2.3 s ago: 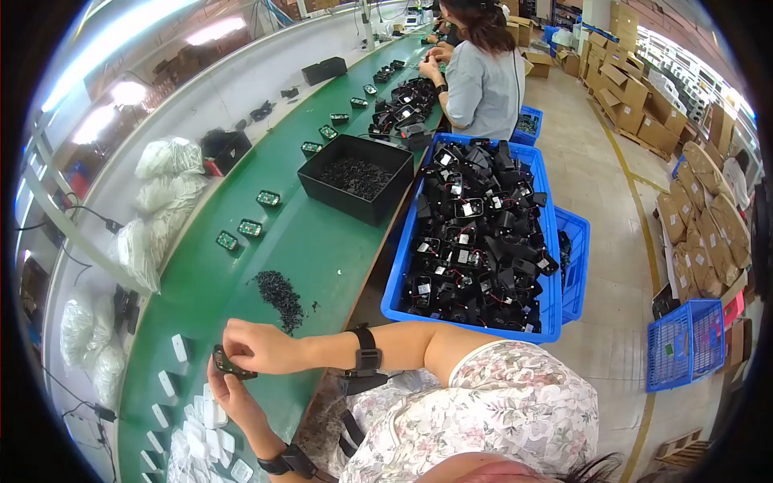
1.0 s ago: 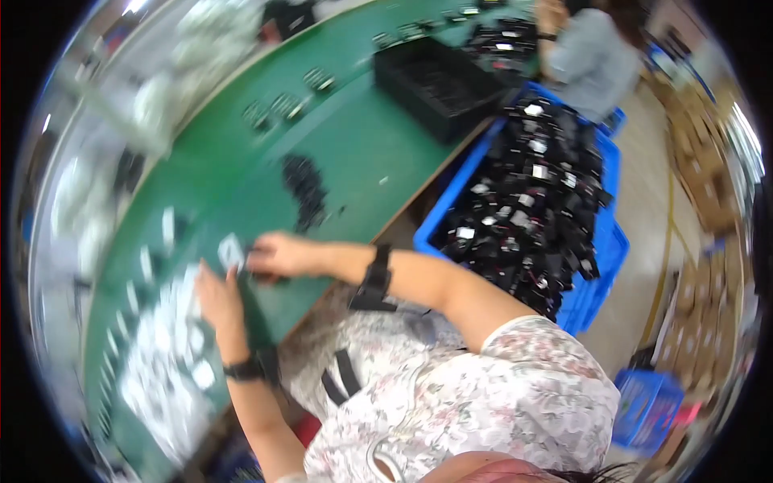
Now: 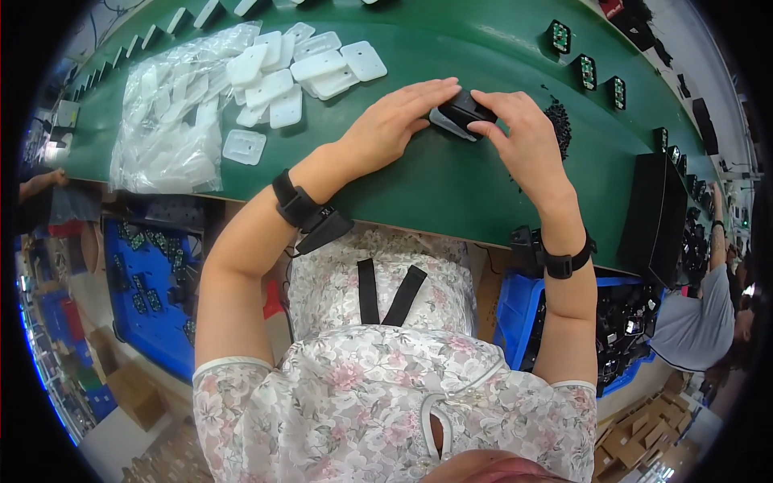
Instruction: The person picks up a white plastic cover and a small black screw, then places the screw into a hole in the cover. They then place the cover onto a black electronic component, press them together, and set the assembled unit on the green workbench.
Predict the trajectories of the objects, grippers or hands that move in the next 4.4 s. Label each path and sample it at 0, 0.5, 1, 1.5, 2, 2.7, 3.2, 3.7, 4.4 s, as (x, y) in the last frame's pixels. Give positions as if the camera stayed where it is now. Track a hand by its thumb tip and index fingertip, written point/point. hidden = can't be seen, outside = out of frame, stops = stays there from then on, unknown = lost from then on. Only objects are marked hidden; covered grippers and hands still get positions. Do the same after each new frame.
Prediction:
black housing with circuit board: (465, 112) (459, 120) (463, 76) (490, 65) (474, 36) (419, 5) stops
white plastic cover: (449, 126) (458, 111) (467, 97) (491, 87) (479, 31) outside stops
white plastic cover: (364, 60) (364, 60) (364, 60) (364, 60) (364, 60) (364, 60) (366, 60) (467, 93) (474, 93)
small black screw: hidden hidden hidden hidden hidden hidden (529, 94) (495, 90) (492, 94)
left hand: (423, 119)/(455, 83) (409, 135)/(456, 112) (458, 92)/(447, 83) (483, 86)/(471, 76) (470, 28)/(460, 33) outside (355, 80)/(354, 59) (472, 89)/(470, 75) (459, 107)/(457, 95)
right hand: (478, 123)/(479, 93) (472, 139)/(467, 109) (488, 94)/(481, 72) (504, 91)/(505, 65) (573, 84)/(572, 75) (554, 108)/(559, 108) (533, 84)/(533, 82) (510, 90)/(503, 89) (503, 96)/(507, 91)

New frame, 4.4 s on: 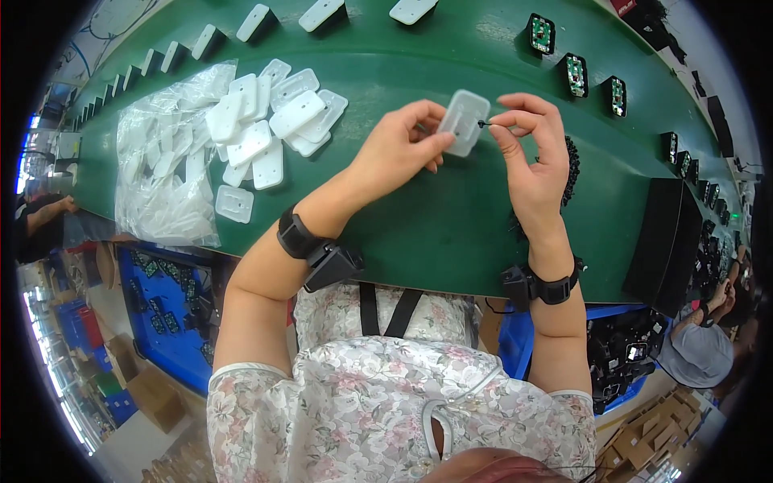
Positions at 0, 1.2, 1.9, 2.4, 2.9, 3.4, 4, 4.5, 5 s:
black housing with circuit board: (541, 34) (541, 34) (541, 34) (541, 34) (504, 18) (477, 99) (428, 125) (455, 86) (470, 106)
white plastic cover: (464, 122) (470, 120) (475, 140) (435, 110) (438, 122) (437, 122) (451, 113) (463, 106) (469, 126)
small black screw: (483, 123) (462, 128) (441, 111) (428, 101) (436, 112) (444, 123) hidden hidden hidden
left hand: (449, 135)/(448, 117) (458, 136)/(464, 125) (459, 145)/(465, 142) (411, 95)/(414, 89) (442, 148)/(428, 98) (410, 114)/(431, 75) (397, 127)/(434, 106) (454, 101)/(446, 84) (460, 124)/(455, 112)
right hand: (496, 124)/(501, 118) (472, 135)/(479, 137) (473, 148)/(486, 136) (495, 74)/(506, 59) (499, 17)/(513, 12) (497, 112)/(501, 84) (456, 135)/(449, 107) (487, 92)/(480, 71) (483, 127)/(484, 99)

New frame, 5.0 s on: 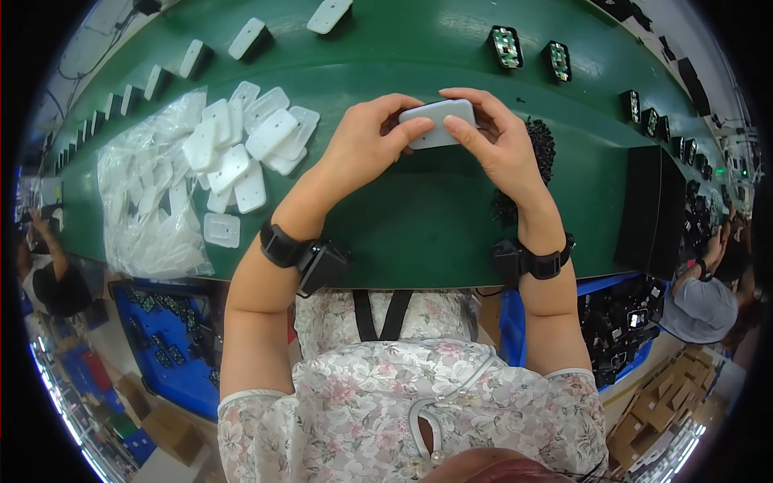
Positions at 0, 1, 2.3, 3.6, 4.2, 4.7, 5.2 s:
black housing with circuit board: (435, 105) (400, 23) (356, 25) stops
white plastic cover: (437, 124) (391, 15) (345, 16) stops
white plastic cover: (272, 133) hidden (360, 101) (445, 120) (449, 121) (448, 120) (413, 131)
small black screw: hidden hidden (468, 97) (437, 126) (442, 130) hidden hidden
left hand: (428, 124)/(422, 113) (376, 19)/(362, 32) (344, 92)/(348, 69) (427, 133)/(429, 124) (436, 140)/(433, 134) (423, 136)/(422, 132) (386, 145)/(385, 145)
right hand: (450, 123)/(449, 95) (530, 127)/(539, 124) (484, 106)/(474, 98) (456, 133)/(461, 129) (454, 137)/(462, 139) (445, 133)/(450, 133) (422, 141)/(445, 125)

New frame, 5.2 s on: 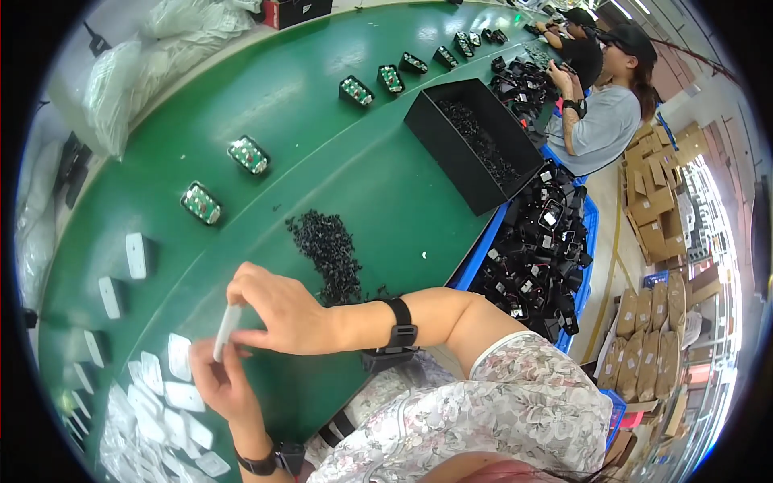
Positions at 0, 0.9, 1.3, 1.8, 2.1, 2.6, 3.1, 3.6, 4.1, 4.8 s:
black housing with circuit board: (201, 203) (201, 203) (201, 203) (188, 214) (215, 259) (205, 346) (220, 339) (219, 342) (225, 299) (222, 333)
white plastic cover: (227, 328) (218, 319) (230, 323) (238, 307) (226, 319) hidden hidden hidden (227, 324) (218, 317)
small black screw: hidden hidden hidden (235, 305) (226, 317) hidden hidden hidden (235, 311) hidden
left hand: (227, 345)/(227, 347) (197, 328)/(198, 318) (220, 308)/(194, 298) (248, 317)/(215, 294) (238, 312)/(188, 288) (210, 338)/(202, 297) (241, 336)/(216, 301) (199, 338)/(222, 299) (229, 325)/(195, 294) (223, 353)/(213, 318)
right hand: (239, 327)/(238, 306) (224, 333)/(230, 314) (216, 203)/(218, 191) (180, 199)/(192, 187) (212, 221)/(228, 229) (224, 320)/(211, 314) (244, 317)/(234, 306) (245, 344)/(198, 308) (245, 288)/(217, 269) (244, 311)/(216, 310)

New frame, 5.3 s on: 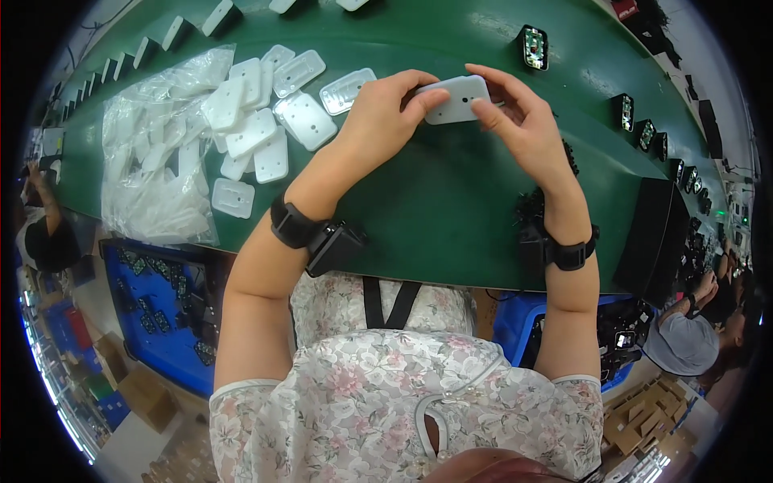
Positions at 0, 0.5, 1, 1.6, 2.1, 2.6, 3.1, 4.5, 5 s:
black housing with circuit board: (442, 82) (516, 107) (464, 21) (464, 13) stops
white plastic cover: (453, 100) (515, 127) (460, 9) outside stops
white plastic cover: (347, 91) (347, 91) (347, 91) (347, 91) (382, 76) (478, 151) (477, 144) (493, 135) (462, 111)
small black screw: hidden hidden hidden (545, 109) (543, 106) (487, 118) (485, 122) hidden (446, 104)
left hand: (446, 98)/(433, 86) (483, 116)/(472, 105) (440, 2)/(426, 15) (376, 29)/(357, 17) (381, 71)/(384, 49) (468, 119)/(483, 104) (466, 126)/(473, 111) (469, 133)/(472, 133) (429, 89)/(431, 89)
right hand: (477, 97)/(470, 74) (505, 123)/(508, 93) (553, 127)/(556, 116) (553, 117)/(560, 116) (548, 107)/(547, 96) (495, 123)/(505, 91) (496, 136)/(497, 130) (484, 141)/(500, 128) (480, 124)/(490, 106)

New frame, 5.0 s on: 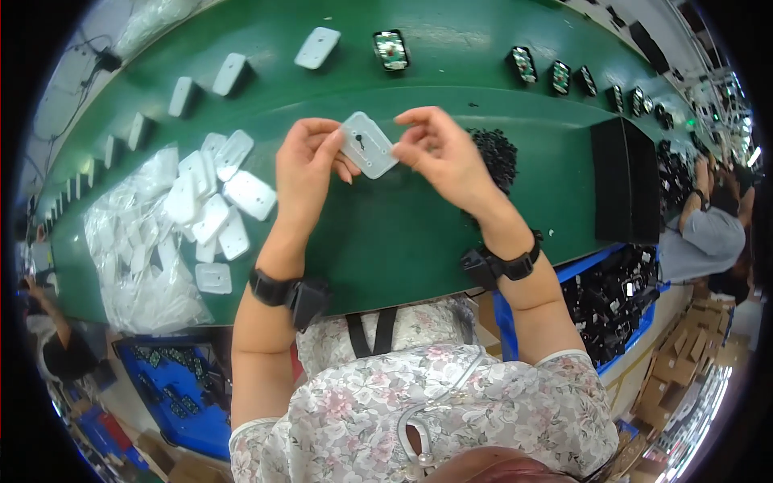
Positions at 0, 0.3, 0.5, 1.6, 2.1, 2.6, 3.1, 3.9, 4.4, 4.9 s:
black housing with circuit board: (390, 50) (390, 50) (391, 49) (365, 158) (371, 156) (372, 169) (353, 165) (318, 82) (313, 64) (344, 62)
white plastic cover: (367, 145) (363, 157) (364, 152) hidden hidden (356, 141) (346, 146) (308, 66) (299, 55) (330, 53)
left hand: (341, 133)/(344, 132) (363, 135)/(344, 125) (379, 169)/(346, 128) (337, 159)/(362, 132) (349, 163)/(355, 124) (343, 128)/(344, 123) (322, 139)/(322, 137) (297, 63)/(297, 80) (293, 53)/(281, 71) (319, 188)/(311, 178)
right hand: (395, 147)/(401, 126) (389, 38)/(418, 21) (379, 46)/(406, 28) (399, 150)/(382, 127) (367, 145)/(357, 136) (365, 123)/(365, 119) (344, 151)/(348, 122) (416, 161)/(439, 132) (447, 137)/(452, 122) (457, 128)/(458, 121)

